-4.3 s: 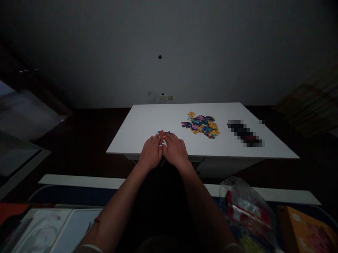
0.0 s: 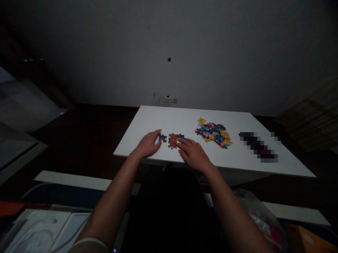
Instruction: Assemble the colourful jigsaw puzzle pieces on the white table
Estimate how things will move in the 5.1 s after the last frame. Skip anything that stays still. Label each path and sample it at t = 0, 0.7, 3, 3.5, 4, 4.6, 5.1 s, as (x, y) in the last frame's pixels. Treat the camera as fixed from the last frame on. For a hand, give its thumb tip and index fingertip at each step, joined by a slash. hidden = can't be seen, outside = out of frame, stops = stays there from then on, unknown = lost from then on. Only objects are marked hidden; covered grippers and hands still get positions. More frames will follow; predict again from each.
teal and pink puzzle piece with yellow back: (201, 121) (201, 121) hidden (199, 141) stops
dark blue and teal puzzle piece: (199, 131) (199, 131) (199, 131) (199, 131) (195, 129) (173, 126) (172, 126)
left hand: (160, 142)/(161, 130) (160, 142)/(162, 131) (159, 138)/(163, 133) (159, 139)/(163, 135) (158, 140)/(161, 135) (175, 152)/(179, 146) (176, 152)/(178, 146)

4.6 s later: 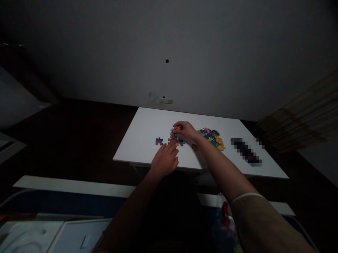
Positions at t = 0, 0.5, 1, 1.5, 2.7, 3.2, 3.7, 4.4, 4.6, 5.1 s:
right hand: (174, 132)/(173, 128) (172, 135)/(170, 130) (172, 135)/(168, 132) (170, 134)/(166, 131) (211, 144)/(206, 142) (195, 143)/(191, 136) (206, 154)/(201, 150) (219, 158)/(220, 152) (221, 159)/(222, 154) (221, 161)/(220, 158)

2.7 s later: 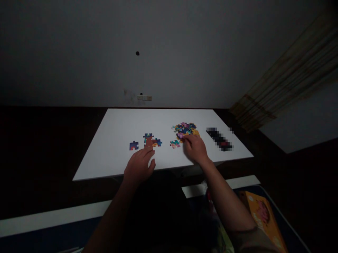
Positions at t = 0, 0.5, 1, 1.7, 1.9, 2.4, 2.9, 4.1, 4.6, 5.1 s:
right hand: (187, 140)/(183, 138) (172, 141)/(167, 134) (183, 151)/(179, 147) (196, 152)/(197, 146) (198, 154)/(198, 147) (198, 156)/(197, 152) (197, 158)/(196, 154) (160, 146)/(158, 146) (158, 147)/(155, 148) (160, 157)/(156, 155)

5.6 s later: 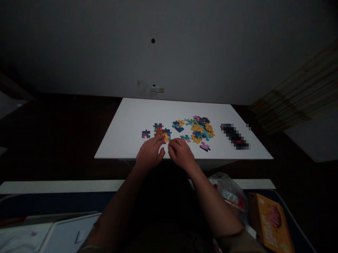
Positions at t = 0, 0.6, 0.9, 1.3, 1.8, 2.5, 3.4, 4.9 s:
left hand: (164, 149)/(167, 141) (163, 149)/(167, 140) (163, 148)/(167, 139) (163, 149)/(167, 140) (161, 147)/(165, 143) (161, 151)/(159, 153) stops
right hand: (171, 148)/(168, 148) (170, 149)/(170, 151) (169, 152)/(173, 157) (170, 152)/(173, 158) (170, 152)/(174, 158) (170, 152)/(174, 158) (170, 152)/(174, 158) (202, 131)/(200, 128)

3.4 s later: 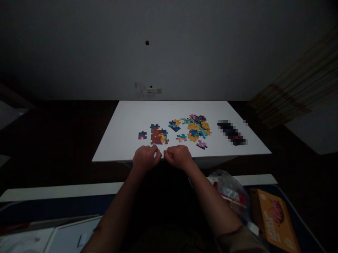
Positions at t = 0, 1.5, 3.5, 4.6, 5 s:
right hand: (166, 152)/(170, 158) (197, 129)/(195, 127) (215, 125)/(216, 125) (208, 129)/(210, 123) (214, 128)/(211, 125)

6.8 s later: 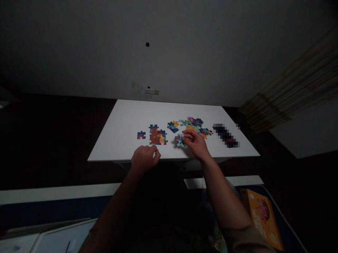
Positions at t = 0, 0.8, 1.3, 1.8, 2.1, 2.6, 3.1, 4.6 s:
turquoise patterned puzzle piece: (180, 140) (174, 142) (171, 144) (164, 147) (161, 147) (159, 149) (161, 149) (158, 147)
left hand: (156, 151)/(154, 154) (156, 151)/(155, 154) (156, 151)/(155, 154) (154, 151)/(156, 147) (150, 152)/(153, 139) (150, 152)/(153, 137) (159, 153)/(161, 148) (157, 152)/(161, 146)
right hand: (182, 139)/(183, 134) (176, 140)/(178, 136) (174, 142)/(175, 141) (169, 148)/(167, 145) (165, 148)/(163, 141) (164, 148)/(165, 149) (165, 150)/(165, 146) (164, 150)/(161, 143)

